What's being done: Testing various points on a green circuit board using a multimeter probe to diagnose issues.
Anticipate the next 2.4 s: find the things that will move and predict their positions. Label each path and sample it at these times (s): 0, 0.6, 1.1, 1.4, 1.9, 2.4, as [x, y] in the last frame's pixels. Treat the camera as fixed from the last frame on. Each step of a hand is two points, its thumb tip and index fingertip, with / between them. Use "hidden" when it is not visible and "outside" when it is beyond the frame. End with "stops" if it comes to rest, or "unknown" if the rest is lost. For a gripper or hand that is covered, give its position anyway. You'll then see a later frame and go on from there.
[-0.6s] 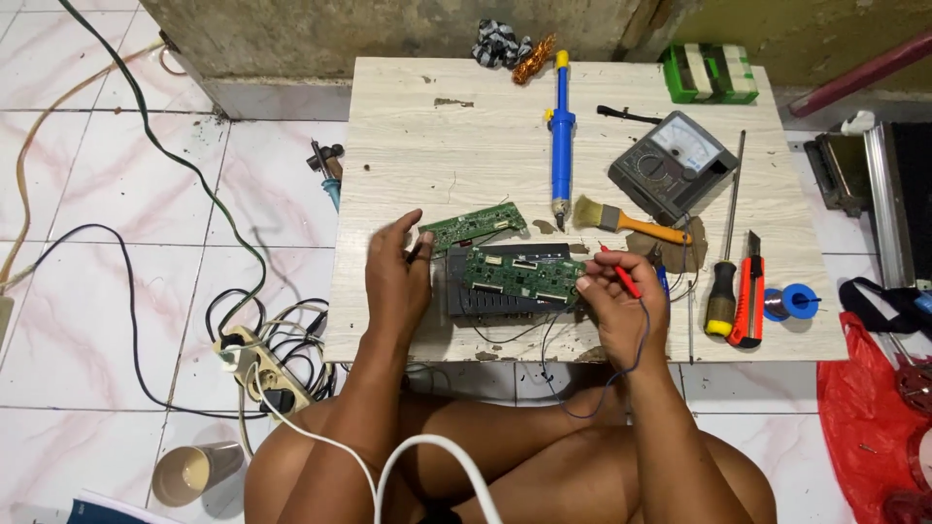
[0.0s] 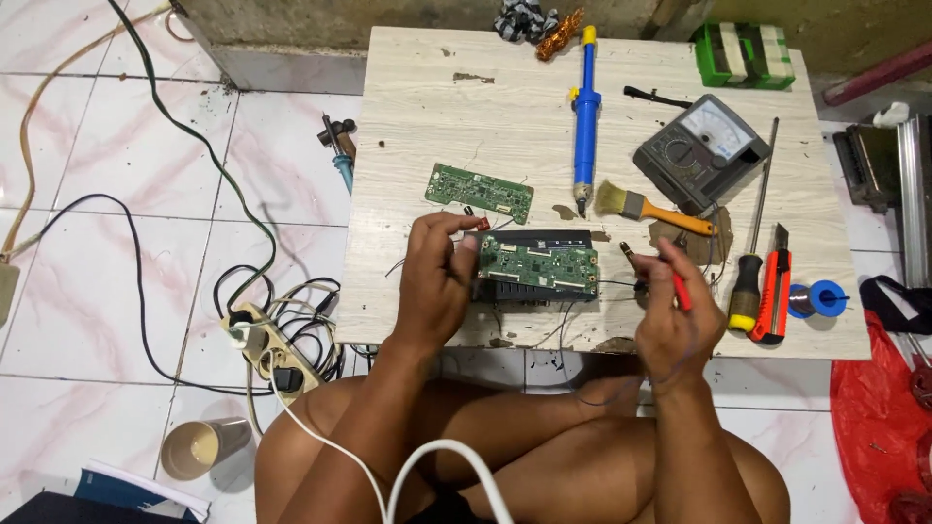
red multimeter probe: [680, 288] [594, 302] [568, 294] stops
black multimeter probe: [452, 238] [468, 244] [479, 246] [478, 243] [483, 247] [484, 249]
left hand: [475, 242]/[480, 223] [492, 243]/[497, 226] [502, 252]/[503, 243] stops
right hand: [653, 264]/[654, 246] [562, 281]/[561, 260] [548, 283]/[548, 273] stops

